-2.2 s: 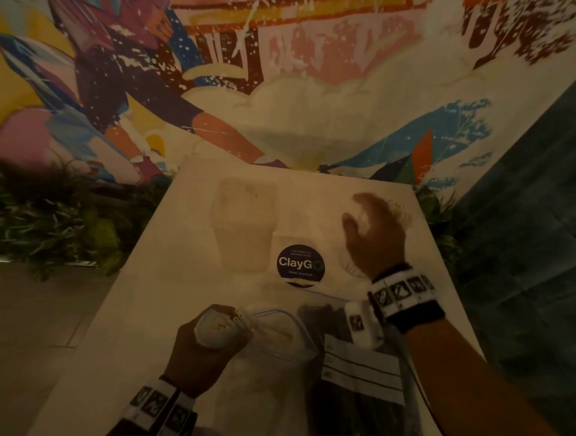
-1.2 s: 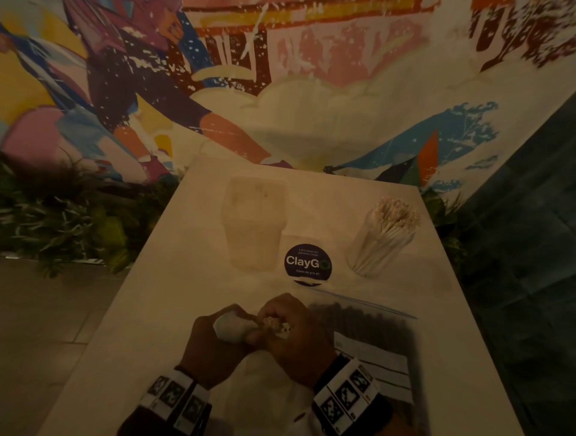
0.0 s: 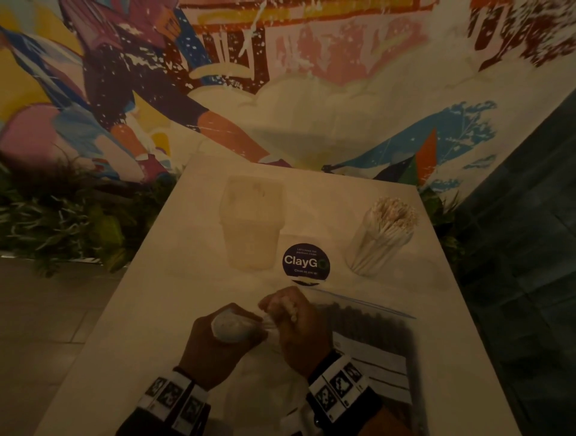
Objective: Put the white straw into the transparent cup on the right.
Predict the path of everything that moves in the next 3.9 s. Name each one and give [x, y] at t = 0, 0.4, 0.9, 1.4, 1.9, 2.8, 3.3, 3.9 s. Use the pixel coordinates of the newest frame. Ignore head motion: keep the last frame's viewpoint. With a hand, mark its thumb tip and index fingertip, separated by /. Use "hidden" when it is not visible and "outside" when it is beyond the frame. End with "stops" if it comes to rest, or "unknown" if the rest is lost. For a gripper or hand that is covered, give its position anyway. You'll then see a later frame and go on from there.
clear zip bag for white straws: [252, 333] [260, 330] stops
bunch of white straws: [290, 310] [318, 310] [348, 282] [469, 176] [426, 191] [407, 199] [382, 218] hidden
right hand: [273, 301]/[266, 307] [297, 307]/[299, 312] [326, 276]/[340, 278] [451, 155]/[470, 156] [412, 178]/[424, 179] [404, 169]/[409, 192] [383, 193]/[385, 200] [370, 193]/[382, 189]

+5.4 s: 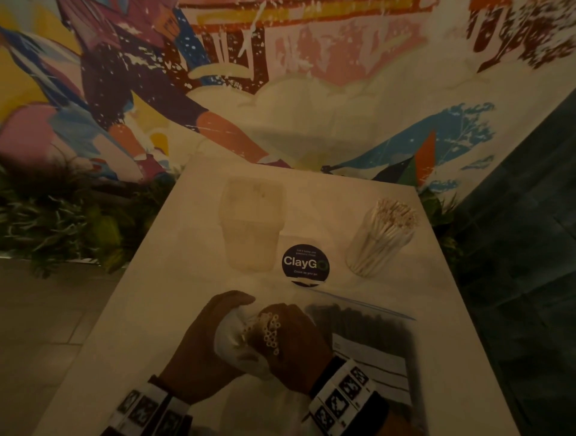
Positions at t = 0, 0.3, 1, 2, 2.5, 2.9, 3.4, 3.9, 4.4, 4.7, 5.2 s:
clear zip bag for white straws: [239, 346] [243, 351] [244, 344] [251, 341] [251, 337] [270, 341] stops
bunch of white straws: [270, 333] [262, 330] [281, 314] [307, 313] [300, 318] [371, 251] [465, 172] [435, 190] [417, 198] [404, 214] hidden
left hand: [265, 359]/[256, 296] [259, 385]/[264, 308] [260, 352]/[259, 313] [269, 343]/[263, 336] [264, 340]/[256, 336] stops
right hand: [245, 331]/[252, 329] [238, 345]/[258, 316] [247, 326]/[273, 321] [274, 294]/[288, 318] [269, 309]/[286, 332] [367, 203]/[358, 223] [485, 127]/[461, 156] [442, 156]/[414, 179] [413, 167]/[399, 195] [438, 143]/[488, 133] [382, 186]/[402, 180]

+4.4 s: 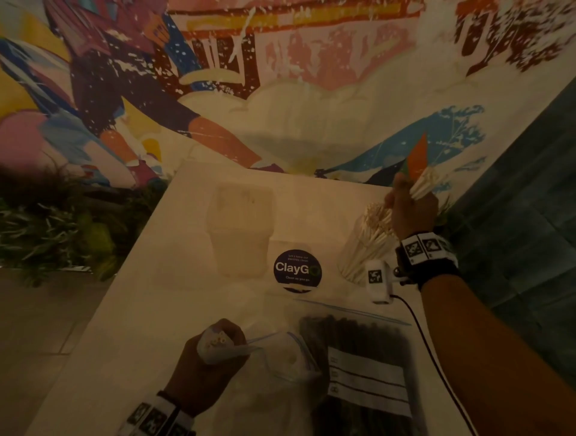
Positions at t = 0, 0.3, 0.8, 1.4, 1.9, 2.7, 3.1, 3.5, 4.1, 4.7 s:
clear zip bag for white straws: [257, 350] [257, 350] [259, 349] [236, 360] [223, 368] [221, 360] [217, 339] [220, 332] [230, 336] [235, 339]
bunch of white straws: [405, 202] [392, 219] hidden hidden hidden hidden hidden hidden hidden hidden
bunch of white straws: hidden hidden hidden [263, 345] [252, 353] [254, 346] [261, 330] [269, 328] [256, 335] [278, 328]
left hand: [249, 352]/[240, 350] [252, 353]/[239, 347] [252, 351]/[242, 348] [253, 410]/[242, 326] [236, 388]/[229, 326] [228, 345]/[227, 346] [201, 322]/[212, 326] [229, 394]/[213, 317] [233, 352]/[233, 318] [221, 353]/[210, 344]
right hand: [400, 172]/[388, 200] [424, 148]/[473, 137] [372, 191]/[391, 184] [257, 356]/[246, 321] [220, 365]/[229, 315] [227, 352]/[225, 315] [241, 333]/[243, 331] [255, 331]/[253, 335] [219, 340]/[224, 332] [249, 328]/[251, 332]

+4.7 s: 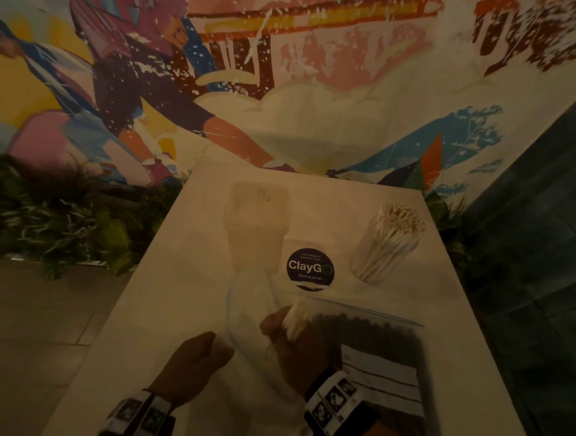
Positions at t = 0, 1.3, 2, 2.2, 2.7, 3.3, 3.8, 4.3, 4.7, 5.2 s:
clear zip bag for white straws: [252, 333] [254, 359] [247, 358] [248, 354] [239, 281] stops
bunch of white straws: [293, 324] [338, 343] [329, 367] [349, 314] [476, 288] [474, 177] [473, 193] [467, 182] [472, 188] [459, 186]
left hand: [237, 346]/[225, 338] [195, 321]/[188, 366] [181, 325]/[187, 326] [173, 332]/[173, 330] [222, 294]/[216, 271] [396, 254]/[365, 208] [412, 256]/[383, 211] stops
right hand: [265, 322]/[268, 326] [308, 317]/[317, 329] [281, 363]/[291, 366] [322, 341]/[328, 342] [445, 255]/[441, 291] [461, 143]/[437, 164] [456, 169]/[446, 190] [444, 156]/[441, 181] [454, 162]/[449, 183] [432, 169]/[424, 190]

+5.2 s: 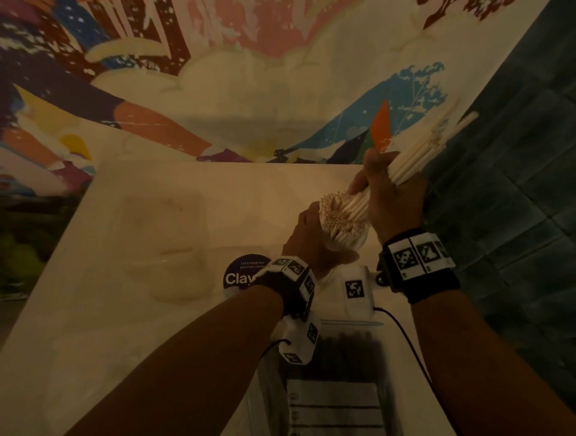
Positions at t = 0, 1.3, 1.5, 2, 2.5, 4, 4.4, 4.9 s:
bunch of white straws: [400, 171] [377, 182] [393, 173] [400, 204] [401, 182] hidden hidden hidden
left hand: [357, 254]/[324, 202] [356, 254]/[323, 202] [358, 256]/[321, 201] [357, 255]/[320, 201] [357, 255]/[321, 202] [361, 252]/[338, 202] [356, 240]/[345, 205] [350, 259]/[302, 207]
right hand: [367, 151]/[361, 180] [335, 181]/[337, 187] [346, 170]/[345, 175] [349, 164]/[342, 168] [341, 185]/[340, 183] [319, 203]/[327, 184] [320, 202]/[329, 182] [324, 197]/[335, 180]

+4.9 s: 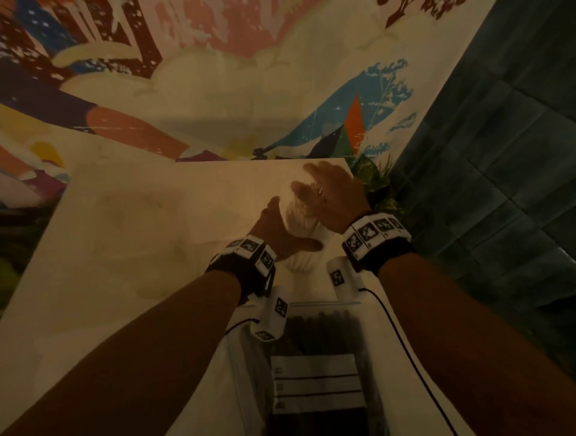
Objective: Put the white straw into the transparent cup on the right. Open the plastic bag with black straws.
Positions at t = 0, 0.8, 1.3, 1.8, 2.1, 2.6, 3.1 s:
zip bag of black straws: [317, 382] [390, 377] outside [138, 420] [131, 421] [140, 423] [154, 430]
left hand: [323, 241]/[277, 198] [396, 314]/[384, 318] [330, 349]/[307, 308] [100, 312]/[86, 346] [80, 312]/[75, 348] [93, 310]/[100, 332] [105, 310]/[114, 346]
right hand: [294, 184]/[305, 169] [399, 282]/[401, 314] [377, 337]/[320, 335] [103, 340]/[110, 364] [91, 345]/[104, 365] [106, 303]/[104, 320] [133, 312]/[119, 336]

